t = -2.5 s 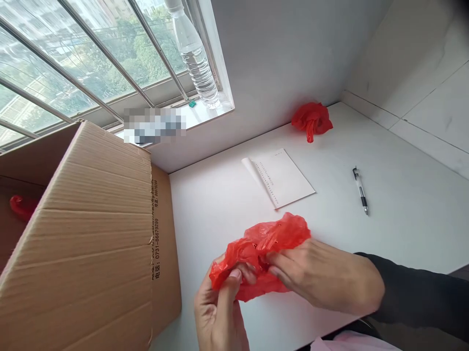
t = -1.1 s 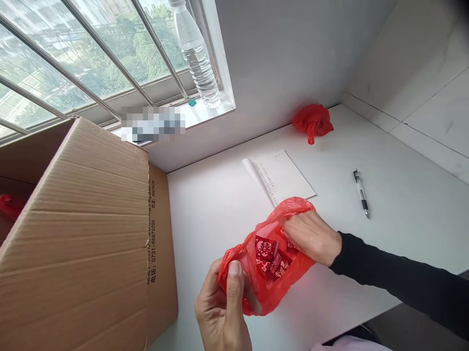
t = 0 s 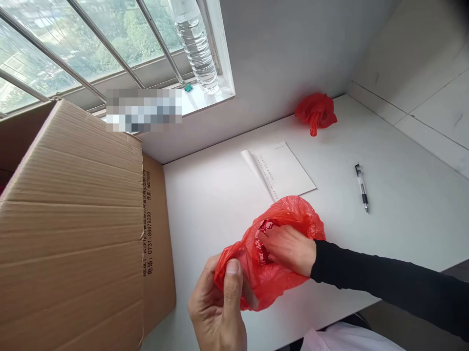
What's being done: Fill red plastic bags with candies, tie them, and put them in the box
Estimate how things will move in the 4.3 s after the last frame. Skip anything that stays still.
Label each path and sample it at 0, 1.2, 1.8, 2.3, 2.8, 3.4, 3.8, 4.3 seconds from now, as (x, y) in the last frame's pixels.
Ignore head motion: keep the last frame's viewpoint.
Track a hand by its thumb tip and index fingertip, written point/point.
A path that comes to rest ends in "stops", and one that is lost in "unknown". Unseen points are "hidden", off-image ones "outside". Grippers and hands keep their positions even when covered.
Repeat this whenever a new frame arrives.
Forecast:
left hand: (232, 263)/(243, 280) (232, 257)/(240, 254) (227, 254)/(234, 265) (229, 256)/(239, 272) (228, 254)/(237, 273) (230, 256)/(239, 270) (230, 255)/(239, 279) (231, 256)/(241, 272)
right hand: (274, 251)/(269, 249) (280, 254)/(274, 255) (273, 243)/(269, 239) (280, 250)/(278, 251) (279, 232)/(278, 239) (273, 256)/(264, 252) (274, 262)/(268, 257) (282, 266)/(276, 268)

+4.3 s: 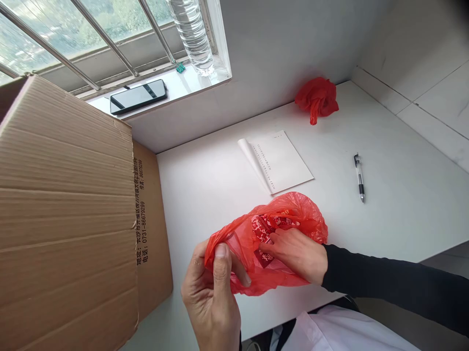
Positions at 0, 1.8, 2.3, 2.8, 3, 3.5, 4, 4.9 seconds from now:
red plastic bag with candies: (264, 245) (266, 245) (271, 245) (272, 243) (272, 244) (271, 242) (271, 243) (276, 245)
left hand: (223, 244)/(233, 260) (223, 249)/(234, 266) (230, 252)/(243, 264) (235, 247)/(246, 254) (235, 246)/(247, 256) (235, 243)/(247, 252) (228, 245)/(241, 257) (240, 242)/(252, 258)
right hand: (276, 254)/(270, 256) (305, 227)/(308, 240) (303, 227)/(298, 231) (295, 227)/(292, 224) (291, 226)/(294, 225) (280, 221)/(290, 221) (292, 224)/(284, 229) (297, 231)/(295, 234)

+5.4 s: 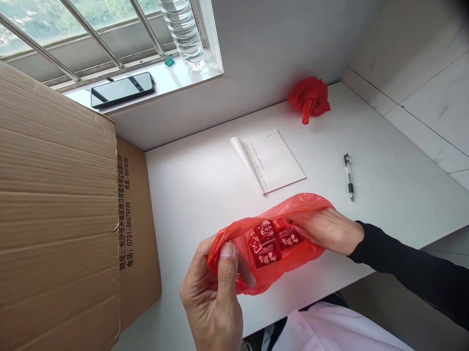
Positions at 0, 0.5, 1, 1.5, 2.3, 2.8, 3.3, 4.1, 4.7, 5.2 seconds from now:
red plastic bag with candies: (268, 244) (267, 260) outside (303, 335) (250, 255) (243, 257) (249, 251) (249, 244) (247, 245) (243, 246)
left hand: (229, 243)/(241, 257) (215, 252)/(227, 276) unknown
right hand: (297, 223)/(295, 232) (330, 231)/(306, 221) (389, 291)/(410, 322) (313, 293)/(296, 312) (250, 217)/(241, 216) (253, 278)/(221, 210) (246, 214)/(227, 199) (251, 213)/(241, 184) (265, 199)/(262, 201) (241, 211)/(241, 195)

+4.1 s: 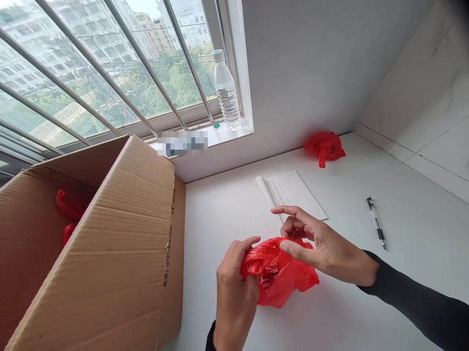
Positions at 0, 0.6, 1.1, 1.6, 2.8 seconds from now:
red plastic bag with candies: (280, 272) (280, 269) (277, 270) (271, 269) (299, 287)
left hand: (257, 256)/(264, 241) (239, 240)/(250, 260) (263, 241)/(273, 268) (257, 239)/(266, 243) (276, 280)/(276, 245)
right hand: (282, 243)/(272, 217) (294, 232)/(291, 234) (275, 239)/(273, 227) (283, 268)/(283, 264) (288, 246)/(288, 255)

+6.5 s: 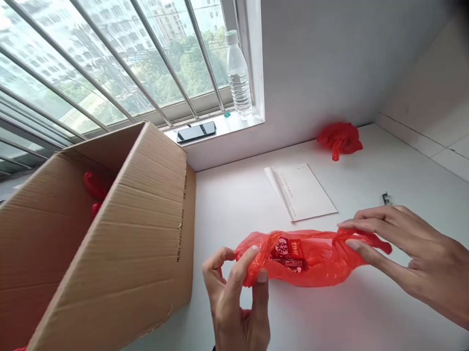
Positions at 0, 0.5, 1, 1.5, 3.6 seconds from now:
red plastic bag with candies: (304, 257) (309, 296) (311, 308) (300, 288) (279, 252)
left hand: (254, 269)/(257, 250) (269, 287)/(276, 289) (269, 262)/(270, 232) (281, 237)/(293, 254) (236, 276)/(238, 294)

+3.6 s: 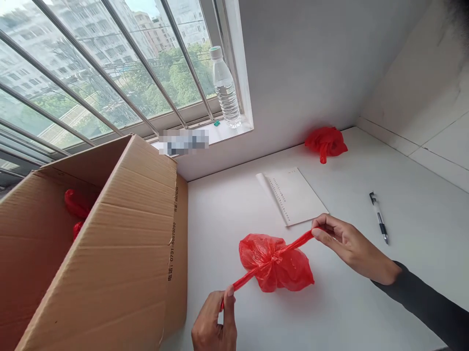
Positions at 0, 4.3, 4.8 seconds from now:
right hand: (312, 230)/(316, 239) (324, 143)/(326, 137) (322, 135)/(325, 128)

